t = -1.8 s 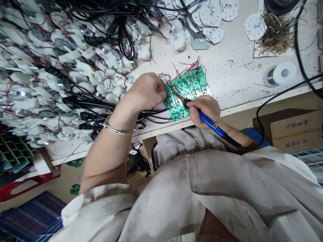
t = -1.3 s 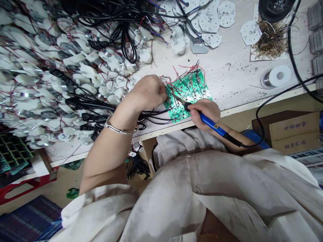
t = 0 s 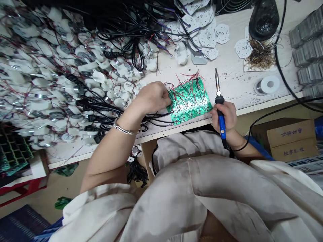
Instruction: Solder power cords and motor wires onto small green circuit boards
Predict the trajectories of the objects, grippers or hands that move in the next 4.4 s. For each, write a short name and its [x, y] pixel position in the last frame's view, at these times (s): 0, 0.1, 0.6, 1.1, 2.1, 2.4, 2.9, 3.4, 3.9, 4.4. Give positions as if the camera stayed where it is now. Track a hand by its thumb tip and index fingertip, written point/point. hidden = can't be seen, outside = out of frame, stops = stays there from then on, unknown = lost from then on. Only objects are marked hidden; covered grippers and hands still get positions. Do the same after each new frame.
blue soldering iron: [221, 116] [222, 115] [220, 114] [227, 112] [226, 116] [209, 120] [203, 128] [203, 125] [237, 137] [225, 141]
black power cord: [108, 116] [109, 115] [128, 119] hidden hidden hidden hidden hidden hidden hidden
black power cord: hidden hidden [133, 32] [122, 103] [127, 120] [127, 120] [122, 121] [120, 121] [121, 119] [123, 118]
left hand: [166, 100]/[165, 102] [166, 101]/[166, 102] [144, 27]/[136, 23] [130, 106]/[131, 104] [197, 121]/[199, 121] [192, 122]/[194, 121] [188, 128]/[188, 129] [183, 125]/[185, 124] [186, 118]/[185, 120] [186, 117]/[184, 120]
right hand: [213, 111]/[214, 104] [215, 111]/[217, 105] [212, 109]/[212, 105] [219, 107]/[222, 101] [216, 112]/[214, 103] [200, 120]/[197, 115] [193, 123]/[192, 124] [192, 123]/[188, 120] [223, 129]/[219, 125] [210, 133]/[209, 132]

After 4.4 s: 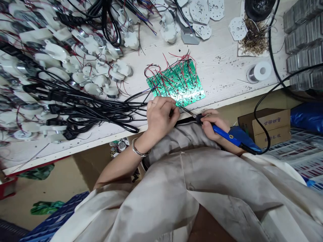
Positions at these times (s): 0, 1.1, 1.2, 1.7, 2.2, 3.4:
blue soldering iron: [218, 130] [222, 127] [222, 127] [223, 122] [222, 115] [217, 98]
left hand: [177, 107]/[174, 111] [176, 106]/[174, 111] [176, 106]/[174, 111] [176, 102]/[175, 106] [172, 103]/[173, 108] [171, 101]/[172, 107]
right hand: [203, 123]/[202, 122] [207, 120]/[205, 119] [208, 119]/[205, 117] [210, 115]/[206, 113] [207, 109]/[201, 110] [208, 96]/[208, 83]

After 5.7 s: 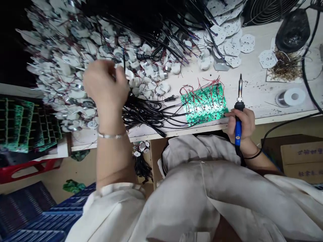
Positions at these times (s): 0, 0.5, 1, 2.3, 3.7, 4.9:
blue soldering iron: [239, 121] [236, 124] [236, 122] [216, 122] [230, 137] [238, 135]
black power cord: hidden hidden [131, 100] [148, 100] stops
right hand: [230, 119]/[233, 111] [227, 119]/[228, 111] [229, 117]/[230, 110] [205, 115]/[205, 114] [218, 128]/[214, 127] [227, 127]/[222, 125]

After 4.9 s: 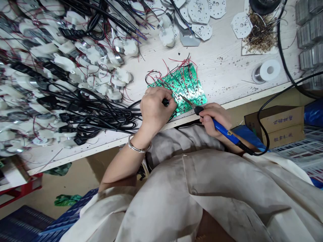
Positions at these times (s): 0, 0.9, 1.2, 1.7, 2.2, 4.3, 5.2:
blue soldering iron: [216, 124] [217, 123] [214, 124] [212, 126] [215, 125] [220, 109] [219, 109]
black power cord: [93, 102] [92, 103] [94, 102] [93, 103] [93, 103] [94, 112] [94, 112]
black power cord: hidden hidden hidden hidden hidden [78, 73] [96, 99]
left hand: [169, 99]/[170, 102] [172, 102]/[173, 105] [171, 101]/[172, 104] [171, 101]/[172, 104] [171, 101]/[172, 103] [74, 81]/[74, 79] [167, 86]/[168, 87]
right hand: [204, 117]/[199, 116] [205, 117]/[200, 115] [202, 119]/[196, 117] [200, 120]/[194, 119] [204, 119]/[198, 117] [211, 105]/[212, 96] [210, 104]/[211, 96]

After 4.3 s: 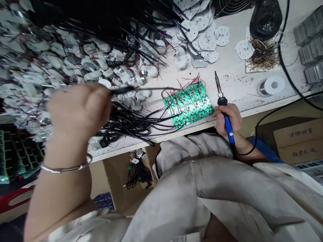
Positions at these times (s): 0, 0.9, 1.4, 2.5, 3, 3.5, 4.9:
blue soldering iron: [227, 120] [226, 119] [226, 125] [225, 126] [216, 120] [215, 118] [223, 117]
black power cord: [115, 91] [124, 110] [123, 106] [123, 105] [123, 103] [123, 100] [125, 101]
left hand: [113, 97]/[112, 95] [179, 99]/[180, 99] [172, 101]/[172, 104] [175, 99]/[176, 101] unknown
right hand: [218, 116]/[219, 108] [218, 115]/[218, 108] [215, 123]/[212, 118] [210, 120]/[207, 117] [202, 114]/[197, 114] [201, 112]/[196, 111] [210, 112]/[204, 110]

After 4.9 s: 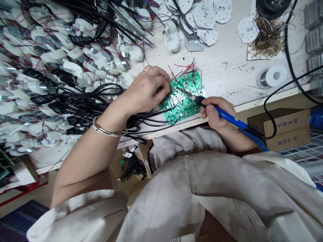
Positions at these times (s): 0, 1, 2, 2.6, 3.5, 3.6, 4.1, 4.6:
blue soldering iron: [221, 112] [221, 113] [221, 113] [216, 113] [215, 112] [216, 112] [234, 117] [237, 118]
right hand: [207, 107]/[200, 104] [207, 108]/[199, 104] [207, 108]/[201, 105] [200, 106]/[195, 106] [200, 106]/[194, 105] [202, 106]/[196, 105] [223, 110]/[217, 106] [228, 112]/[223, 105]

